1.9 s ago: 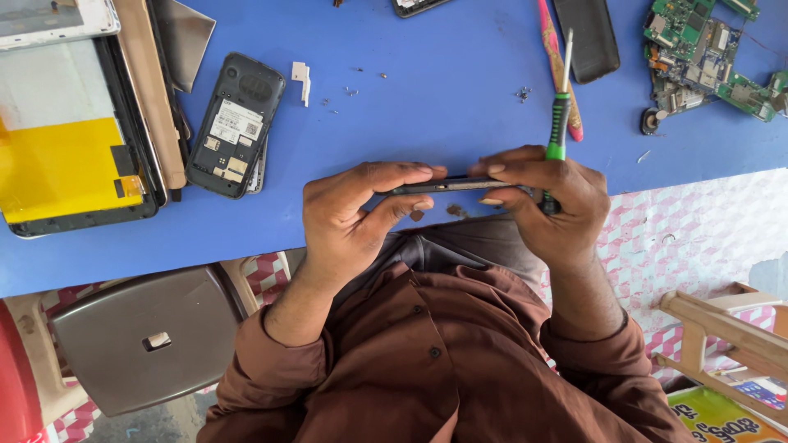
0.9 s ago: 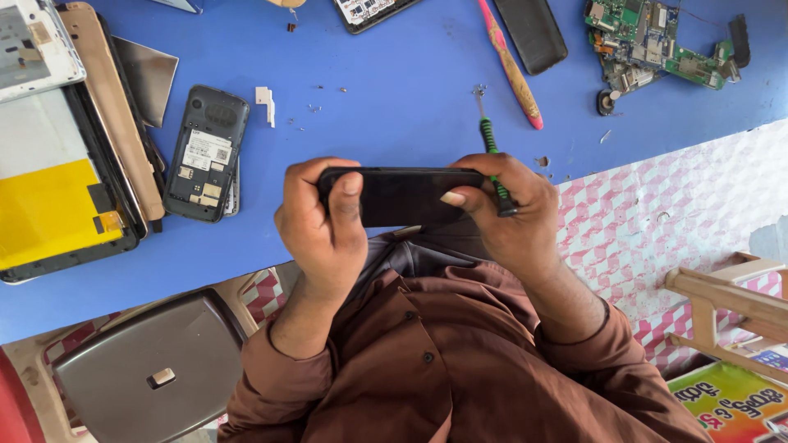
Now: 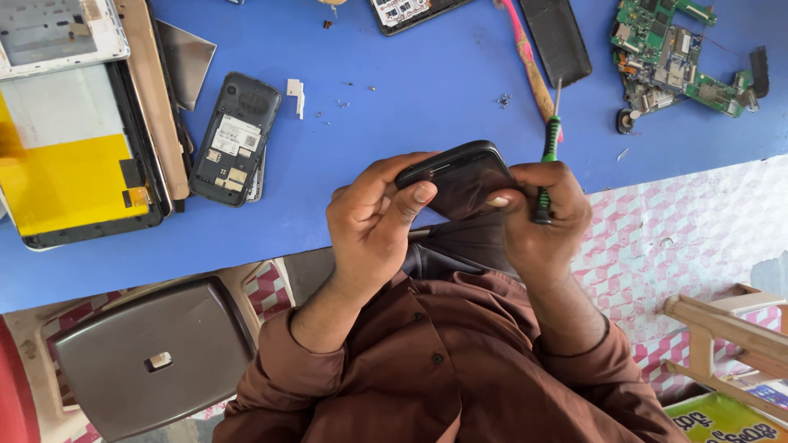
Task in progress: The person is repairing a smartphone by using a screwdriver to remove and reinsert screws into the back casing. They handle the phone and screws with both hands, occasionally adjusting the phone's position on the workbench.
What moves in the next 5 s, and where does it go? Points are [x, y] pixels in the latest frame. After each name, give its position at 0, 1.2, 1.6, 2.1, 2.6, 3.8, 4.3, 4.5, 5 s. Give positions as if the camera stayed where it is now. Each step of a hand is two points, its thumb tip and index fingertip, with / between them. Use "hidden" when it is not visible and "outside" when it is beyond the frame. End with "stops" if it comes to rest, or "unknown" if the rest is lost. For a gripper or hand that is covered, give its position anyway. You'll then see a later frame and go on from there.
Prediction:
black smartphone without back cover: [461, 182] [469, 191] [447, 193] [450, 188] [431, 186] [427, 172] [417, 173] stops
green and black screwdriver: [549, 153] [587, 140] [549, 139] [585, 163] [556, 180] [616, 134] [536, 157] [507, 165] [492, 163]
left hand: [430, 184]/[430, 158] [414, 204]/[415, 164] [423, 201]/[432, 180] [427, 210]/[421, 211] [407, 208]/[397, 216] [407, 220]/[403, 188] [419, 228]/[378, 162] [414, 229]/[371, 165] [409, 228]/[361, 156]
right hand: [495, 179]/[517, 180] [538, 208]/[554, 162] [477, 188]/[496, 183] [495, 194]/[515, 187] [473, 209]/[502, 190] [698, 159]/[602, 119] [502, 202]/[504, 174] [489, 203]/[480, 180] [472, 194]/[462, 171]

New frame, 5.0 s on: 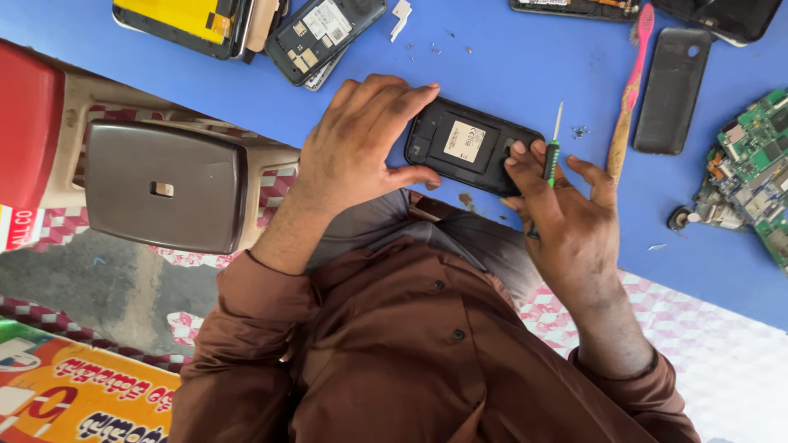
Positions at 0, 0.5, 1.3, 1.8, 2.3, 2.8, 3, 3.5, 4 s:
black smartphone without back cover: [475, 146] [492, 153] stops
green and black screwdriver: [549, 170] [622, 169] [719, 203] [694, 186] [723, 162] [688, 143] [678, 143] [690, 144] [695, 150]
left hand: [434, 188]/[431, 87] [423, 180]/[437, 92] [423, 168]/[456, 82] [436, 178]/[456, 84] [475, 132]/[476, 68] [539, 118]/[550, 93] [553, 105]/[560, 81] [553, 107]/[561, 83] [574, 110]/[597, 88]
right hand: [512, 191]/[516, 161] [582, 189]/[585, 164] [765, 212]/[711, 194] [673, 154]/[692, 149] [690, 149]/outside [654, 142]/[774, 132] [642, 142]/[756, 129] [657, 142]/[766, 138] [664, 142]/[783, 138]

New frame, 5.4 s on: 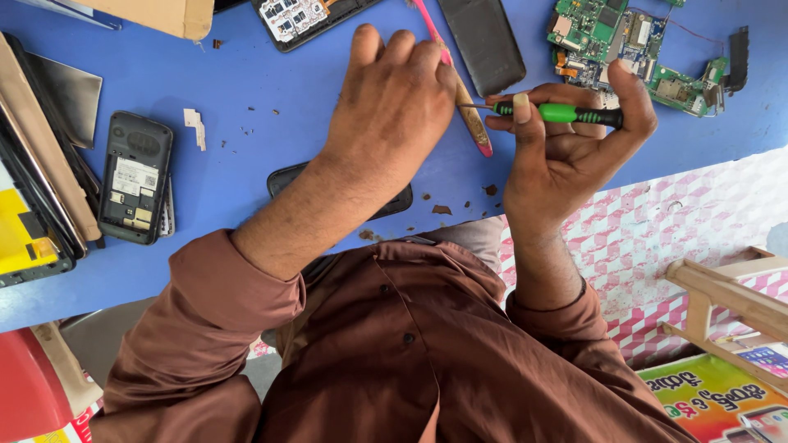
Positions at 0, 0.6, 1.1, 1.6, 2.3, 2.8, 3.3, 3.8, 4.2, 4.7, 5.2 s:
green and black screwdriver: [545, 112] [545, 112] [547, 111] [542, 121] [534, 207] [519, 211] [520, 196] [470, 174] [435, 154] [423, 151] [418, 152]
left hand: [433, 80]/[421, 86] [426, 96]/[416, 101] [417, 87]/[413, 92] [411, 113]/[387, 105] [390, 167]/[365, 153] [392, 170]/[366, 162] [403, 155]/[371, 151] [386, 163]/[388, 137] [379, 165]/[384, 129] [375, 168]/[378, 127] [370, 162]/[373, 127]
right hand: [521, 99]/[611, 81] [521, 100]/[610, 81] [524, 99]/[609, 81] [519, 109]/[605, 90] [515, 200]/[642, 184] [503, 205]/[628, 187] [495, 179]/[611, 181] [446, 165]/[528, 147] [414, 146]/[463, 113] [403, 141]/[444, 110] [397, 144]/[439, 111]

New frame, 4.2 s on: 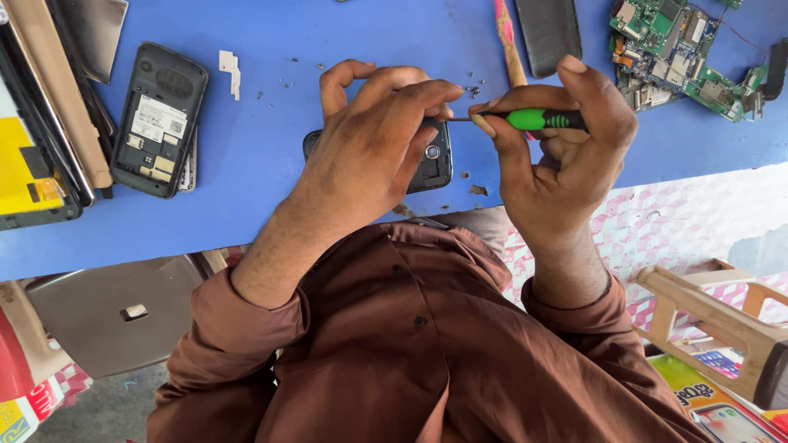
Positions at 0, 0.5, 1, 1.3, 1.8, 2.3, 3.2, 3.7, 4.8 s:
black smartphone without back cover: [379, 160] [379, 160] [379, 160] [379, 160] [379, 160] [379, 160] [387, 151] stops
green and black screwdriver: [517, 119] [503, 116] [499, 116] [496, 117] [489, 113] [466, 117] [450, 96] [454, 82] [466, 85]
left hand: [434, 133]/[455, 91] [428, 135]/[447, 88] [423, 129]/[440, 88] [422, 126]/[438, 88] [417, 126]/[434, 80] [400, 113]/[416, 76] [369, 140]/[361, 106] [369, 148]/[357, 102] [398, 189]/[378, 106]
right hand: [486, 111]/[570, 73] [474, 106]/[545, 68] [468, 108]/[542, 69] [467, 111]/[538, 71] [459, 112]/[525, 66] [429, 129]/[477, 80] [418, 109]/[443, 50] [410, 90]/[456, 34] [433, 88]/[478, 36]

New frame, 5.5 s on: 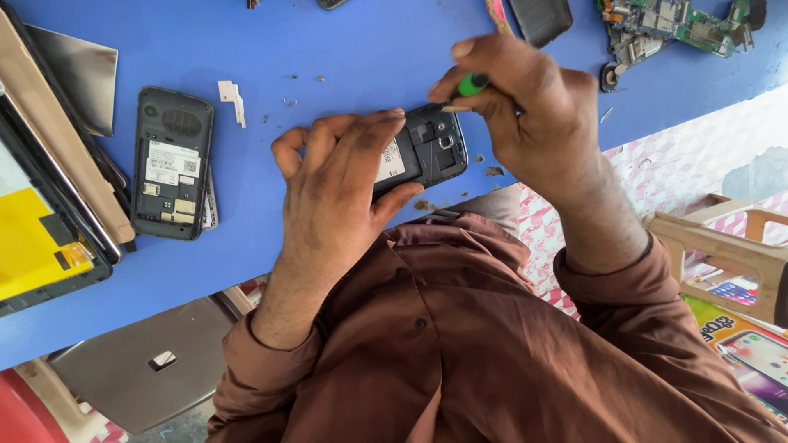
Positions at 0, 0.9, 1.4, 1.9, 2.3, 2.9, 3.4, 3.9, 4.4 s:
green and black screwdriver: [469, 86] [457, 97] [452, 102] [444, 114] [454, 103] [467, 88] [443, 111] [452, 111] [462, 111]
left hand: [422, 193]/[396, 116] [420, 196]/[391, 124] [418, 197]/[391, 127] [419, 200]/[392, 130] [418, 199]/[392, 130] [418, 198]/[392, 129] [418, 198]/[393, 135] [417, 198]/[391, 141] [414, 200]/[392, 142]
right hand: [461, 79]/[472, 53] [483, 121]/[478, 110] [510, 91]/[494, 83] [507, 115]/[484, 105] [500, 90]/[479, 86] [470, 106]/[492, 81] [510, 79]/[488, 85] [509, 96]/[478, 86] [488, 118]/[494, 100]

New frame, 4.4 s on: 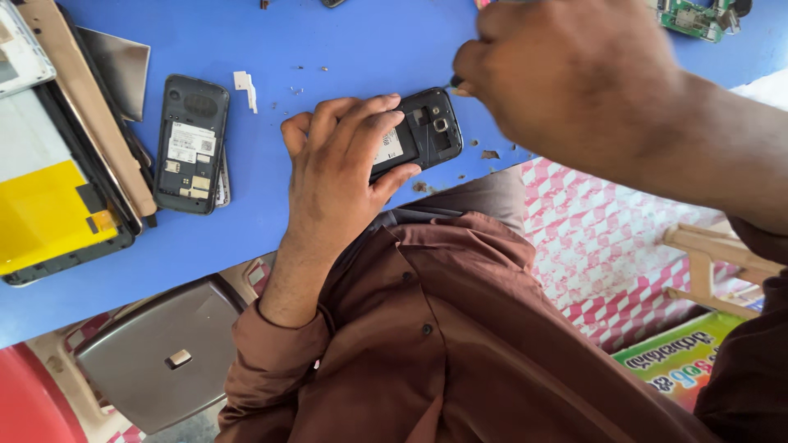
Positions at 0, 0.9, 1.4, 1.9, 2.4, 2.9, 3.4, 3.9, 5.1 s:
black smartphone without back cover: [394, 139] [410, 131] stops
green and black screwdriver: [458, 81] [605, 62] [562, 64] [578, 60] [581, 62] [581, 62] [580, 83] [563, 163] [567, 184]
tiny metal screw: hidden hidden hidden hidden hidden hidden hidden [466, 142] [482, 148]
left hand: [417, 175]/[397, 117] [452, 64]/[457, 55] [464, 62]/[472, 59] [458, 52]/[453, 68] [486, 40]/[477, 28] [489, 26]/[482, 17] [455, 104]/[446, 104] [453, 144]/[428, 131] [461, 143]/[441, 131]
right hand: [480, 86]/[486, 71] [638, 51]/[618, 63] [565, 53]/[563, 59] [594, 50]/[584, 59] [600, 52]/[589, 61] [603, 54]/[588, 63] [604, 77]/[598, 78] [573, 168]/[574, 151] [582, 188]/[581, 169]

